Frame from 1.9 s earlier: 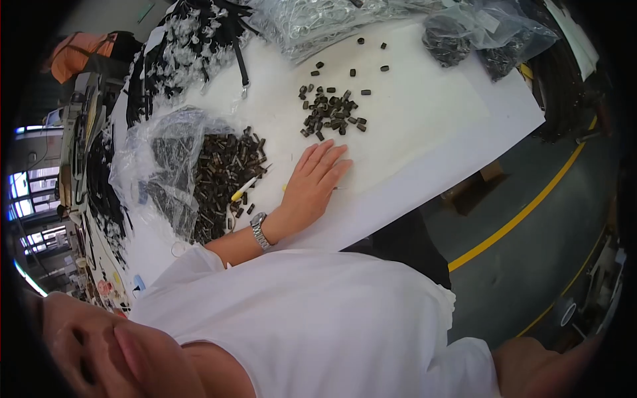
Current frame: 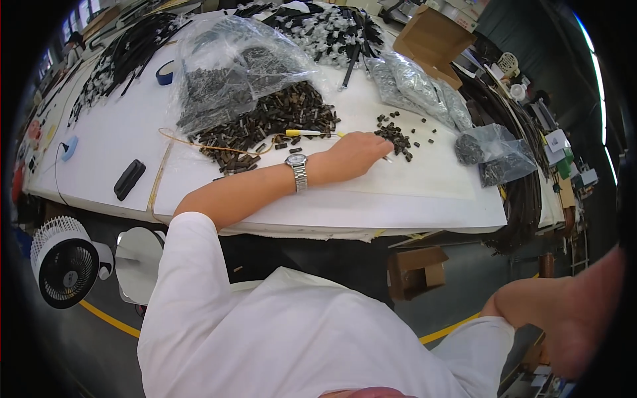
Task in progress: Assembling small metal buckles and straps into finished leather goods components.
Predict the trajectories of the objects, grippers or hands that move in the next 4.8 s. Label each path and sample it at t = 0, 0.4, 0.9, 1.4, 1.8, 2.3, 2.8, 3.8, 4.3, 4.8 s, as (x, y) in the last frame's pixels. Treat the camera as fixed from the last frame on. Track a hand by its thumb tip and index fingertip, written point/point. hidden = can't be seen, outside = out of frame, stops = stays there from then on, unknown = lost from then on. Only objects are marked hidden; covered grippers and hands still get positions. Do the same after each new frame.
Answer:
small metal snips with yellow handle: (348, 136) (343, 127) (337, 115) (330, 103) (341, 113) (330, 111) (324, 116) (297, 120) (304, 121) (308, 125)
small dark leather loop: hidden (336, 112) (331, 105) (336, 112) (339, 118) (344, 126) (343, 120) (319, 119) (323, 120) (327, 120)
left hand: (376, 153)/(385, 148) (327, 114)/(326, 111) (327, 96)/(329, 94) (339, 108)/(344, 106) (351, 120)/(355, 120) (347, 120)/(342, 121) (344, 122)/(345, 119) (321, 122)/(321, 121) (319, 121)/(318, 120) (325, 119)/(326, 117)

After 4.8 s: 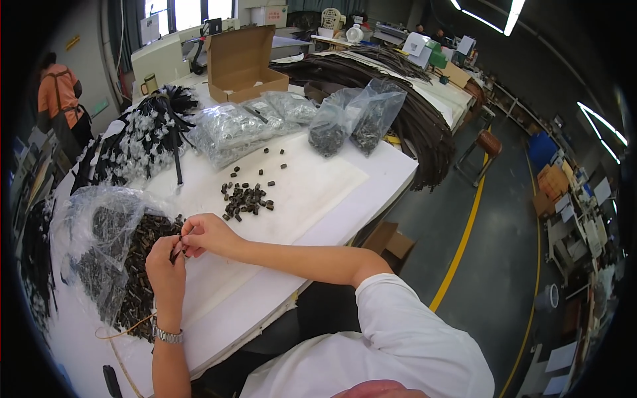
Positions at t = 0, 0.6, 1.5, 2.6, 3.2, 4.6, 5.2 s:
left hand: (178, 242)/(177, 240) (175, 242)/(174, 244) (181, 245)/(184, 247) (190, 251)/(188, 252) (188, 247)/(182, 248) (180, 243)/(174, 239) (177, 241)/(176, 240)
right hand: (184, 238)/(184, 239) (185, 240)/(184, 242) (187, 239)/(189, 245) (194, 246)/(195, 245) (192, 243)/(194, 240) (186, 239)/(182, 233) (187, 240)/(183, 238)

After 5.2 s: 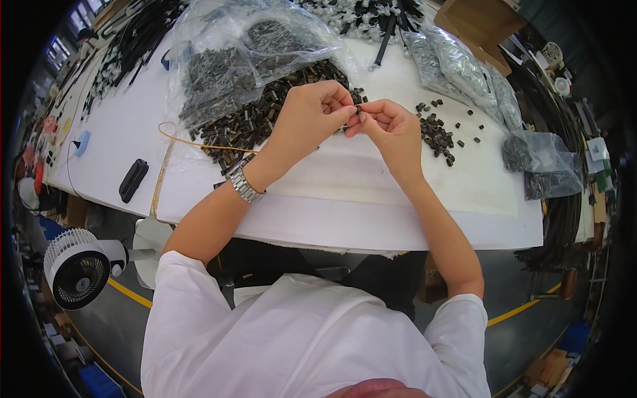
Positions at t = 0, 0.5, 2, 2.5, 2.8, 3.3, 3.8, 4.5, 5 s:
small metal snips with yellow handle: (327, 106) (338, 111) (318, 102) (338, 119) (328, 112) (341, 122) (319, 101) (324, 106) (326, 110)
small dark leather loop: (357, 110) (356, 108) (350, 108) (352, 108) (355, 107) (374, 127) (358, 111) (356, 114) (361, 116)
left hand: (350, 108)/(347, 106) (351, 110)/(348, 106) (349, 108)/(345, 108) (348, 112)/(342, 107) (349, 109)/(345, 107) (363, 122)/(364, 119) (350, 107)/(350, 108) (356, 109)/(352, 111) (358, 111)/(356, 119)

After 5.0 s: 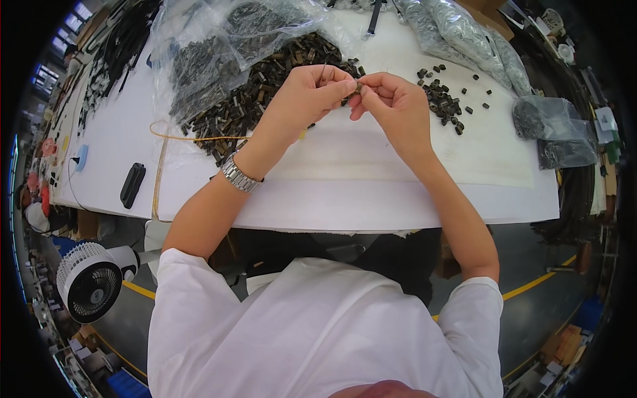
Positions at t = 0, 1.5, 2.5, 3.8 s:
small metal snips with yellow handle: (318, 86) (300, 92) (301, 84) (325, 98)
small dark leather loop: (358, 88) (336, 91) (328, 90) (338, 94)
left hand: (354, 83)/(353, 92) (335, 80)/(335, 88) (326, 92)/(324, 95) (332, 94)/(327, 91)
right hand: (365, 90)/(359, 88) (345, 86)/(343, 82) (334, 87)/(333, 86) (346, 88)/(342, 91)

